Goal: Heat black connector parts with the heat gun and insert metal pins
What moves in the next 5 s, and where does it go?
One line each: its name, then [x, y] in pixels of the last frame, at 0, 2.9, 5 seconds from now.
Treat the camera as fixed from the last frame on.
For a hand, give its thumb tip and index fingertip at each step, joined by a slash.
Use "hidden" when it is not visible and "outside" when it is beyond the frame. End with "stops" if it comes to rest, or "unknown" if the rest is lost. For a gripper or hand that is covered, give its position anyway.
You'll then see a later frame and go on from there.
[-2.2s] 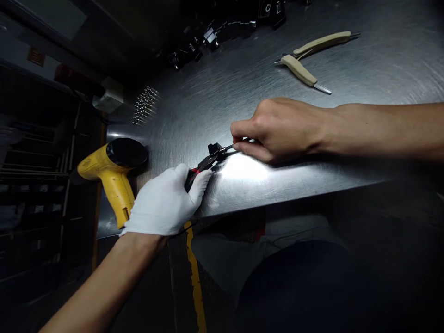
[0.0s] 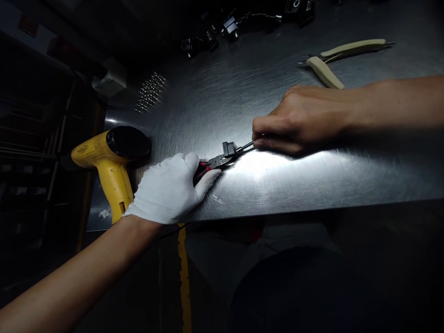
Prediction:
red and black handled pliers: [210, 165] [411, 234] [230, 156]
metal hex key: [248, 145] [259, 144] [286, 113]
small metal pin: hidden [248, 147] [243, 155]
left hand: [216, 171]/[194, 173] [438, 303]/[423, 280] [251, 171]/[195, 198]
right hand: [260, 144]/[259, 138] [271, 140]/[279, 143] [303, 114]/[303, 120]

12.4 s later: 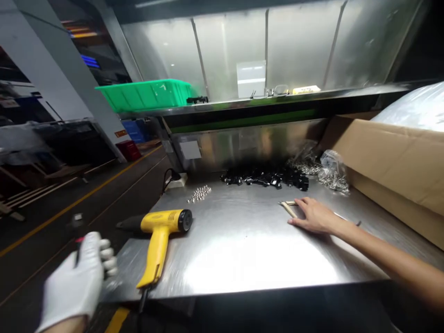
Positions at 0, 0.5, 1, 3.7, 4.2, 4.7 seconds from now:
red and black handled pliers: [142, 264] [235, 290] [236, 289] [235, 291] stops
cream handled tweezers: [291, 208] [271, 242] [244, 260] [239, 261] stops
right hand: [292, 218]/[296, 202] [272, 239]/[278, 250] [243, 258]/[264, 274] [240, 259]/[260, 271] [237, 261]/[261, 271] [238, 259]/[256, 273]

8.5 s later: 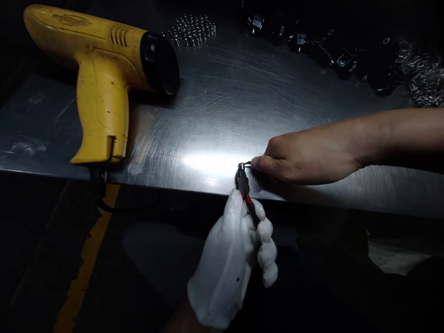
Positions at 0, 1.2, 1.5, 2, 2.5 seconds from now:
red and black handled pliers: [246, 196] [237, 199] stops
left hand: [245, 195]/[267, 213] [232, 195]/[259, 215] [233, 197]/[256, 215] [230, 197]/[258, 214] [230, 194]/[261, 214]
right hand: [252, 167]/[292, 183] [257, 171]/[277, 174] [253, 167]/[280, 181] [255, 163]/[282, 182] [253, 163]/[284, 184]

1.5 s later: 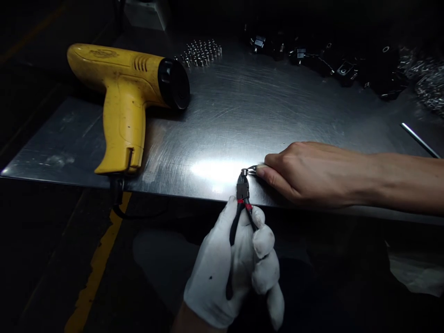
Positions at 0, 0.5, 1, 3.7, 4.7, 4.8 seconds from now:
right hand: [260, 173]/[287, 187] [261, 169]/[289, 188] [259, 169]/[292, 190] [264, 176]/[292, 195] [259, 178]/[276, 175] [259, 178]/[276, 175]

